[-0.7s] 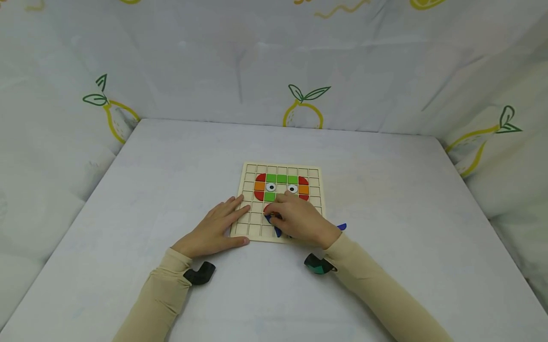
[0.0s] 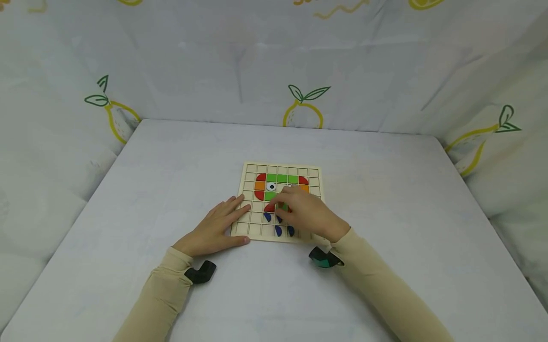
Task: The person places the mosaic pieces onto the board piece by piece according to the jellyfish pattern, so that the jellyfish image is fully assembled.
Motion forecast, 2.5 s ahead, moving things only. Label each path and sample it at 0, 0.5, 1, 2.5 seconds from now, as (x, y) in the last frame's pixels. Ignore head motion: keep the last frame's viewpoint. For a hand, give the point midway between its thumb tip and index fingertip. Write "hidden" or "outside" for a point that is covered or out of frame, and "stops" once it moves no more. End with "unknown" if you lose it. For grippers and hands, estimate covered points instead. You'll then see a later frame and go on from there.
blue half-circle mosaic piece: (341, 226) (341, 226) hidden (269, 223)
right hand: (279, 212) (337, 215) (342, 207) (274, 225)

